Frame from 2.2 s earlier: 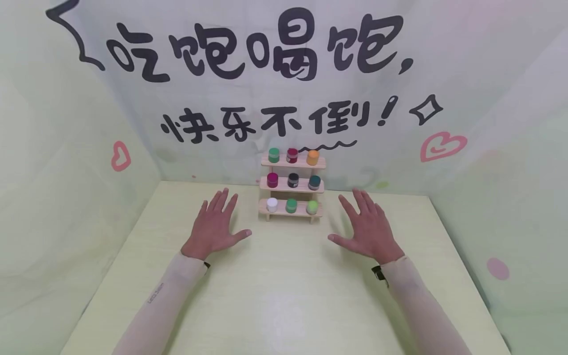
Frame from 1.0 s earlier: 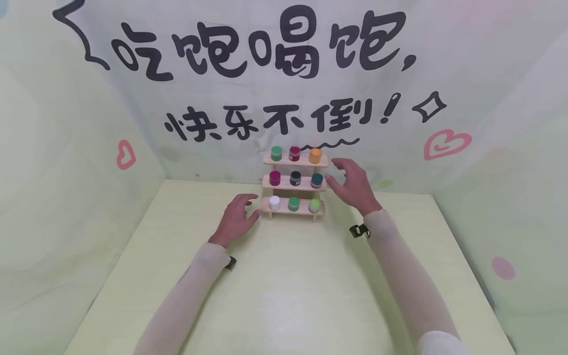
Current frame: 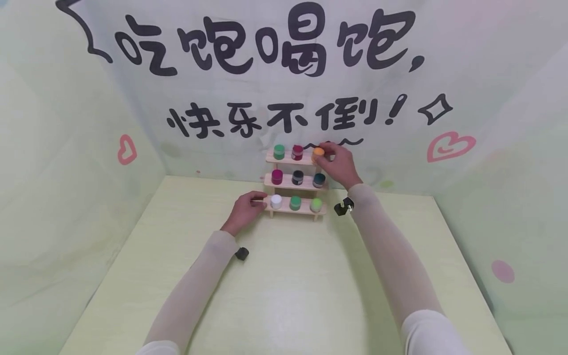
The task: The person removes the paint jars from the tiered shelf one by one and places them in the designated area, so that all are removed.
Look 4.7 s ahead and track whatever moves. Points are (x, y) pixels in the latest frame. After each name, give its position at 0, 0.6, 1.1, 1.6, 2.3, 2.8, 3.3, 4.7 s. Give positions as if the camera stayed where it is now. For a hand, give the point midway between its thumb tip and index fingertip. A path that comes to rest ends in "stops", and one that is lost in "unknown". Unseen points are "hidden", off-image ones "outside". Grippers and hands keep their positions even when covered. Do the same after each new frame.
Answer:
orange paint jar: (318, 155) (321, 156) (326, 158) (335, 165) (344, 186) (347, 208) (339, 229) (337, 234)
right hand: (318, 151) (320, 152) (324, 156) (334, 161) (344, 184) (347, 206) (341, 228) (340, 217)

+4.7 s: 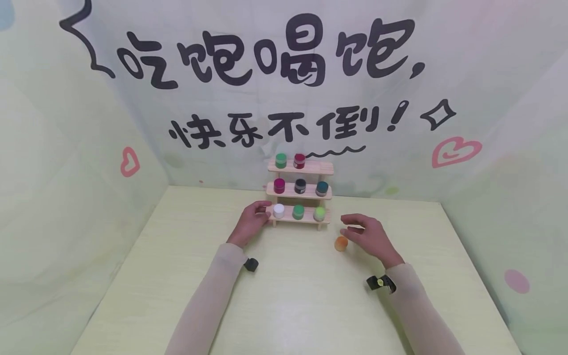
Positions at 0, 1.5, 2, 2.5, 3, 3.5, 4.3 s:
dark red paint jar: (299, 161) (299, 161) (299, 161) (299, 159) (301, 162) (309, 170) (326, 189)
right hand: (343, 225) (321, 169) (310, 160) (298, 158) (299, 160) (307, 168) (323, 187)

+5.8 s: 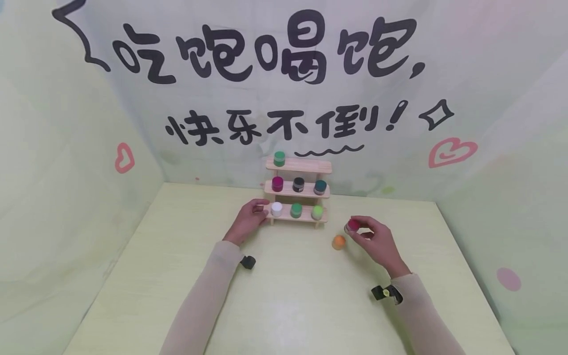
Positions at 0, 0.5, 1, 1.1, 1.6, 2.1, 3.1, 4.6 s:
dark red paint jar: (352, 227) (354, 236) (360, 242) (359, 243) (358, 243) (358, 243) (358, 243) hidden
right hand: (352, 226) (355, 236) (360, 242) (360, 243) (360, 244) (364, 237) (349, 219) (313, 190)

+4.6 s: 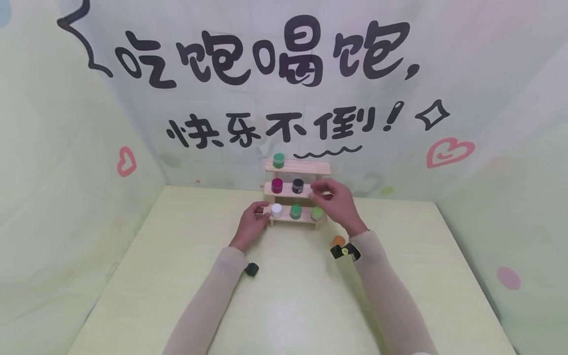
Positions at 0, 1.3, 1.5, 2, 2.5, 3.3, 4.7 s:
green paint jar: (279, 160) (278, 159) (278, 159) (279, 158) (294, 159) (322, 179) (365, 218)
right hand: (312, 191) (281, 157) (280, 156) (279, 155) (295, 155) (324, 174) (368, 216)

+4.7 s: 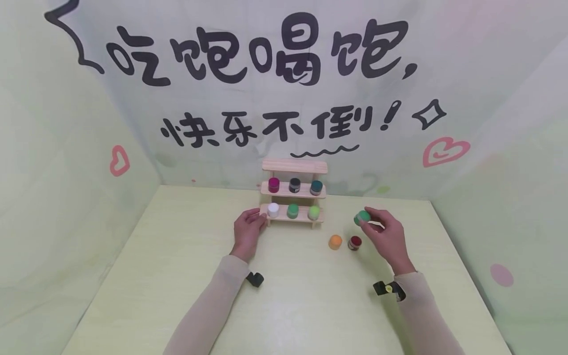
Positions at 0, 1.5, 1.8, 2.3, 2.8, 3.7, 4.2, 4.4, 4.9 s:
green paint jar: (362, 218) (373, 245) stops
right hand: (365, 215) (376, 244) (377, 240) (379, 227) (365, 216) (336, 195) (323, 186) (320, 185) (317, 186)

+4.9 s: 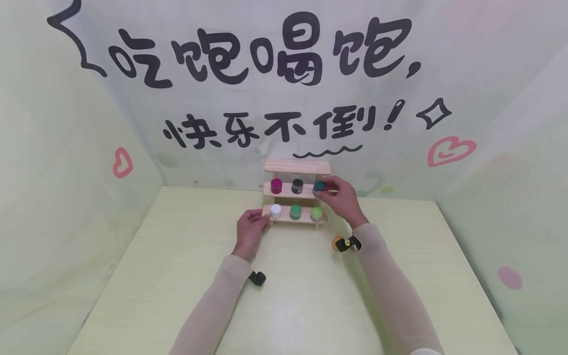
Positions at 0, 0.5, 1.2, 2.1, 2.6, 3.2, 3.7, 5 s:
dark teal paint jar: (319, 187) (320, 189) (328, 197) (336, 222) (339, 239) (341, 259) stops
right hand: (320, 187) (321, 187) (329, 195) (337, 222) (339, 241) (342, 262) (344, 264) (337, 244)

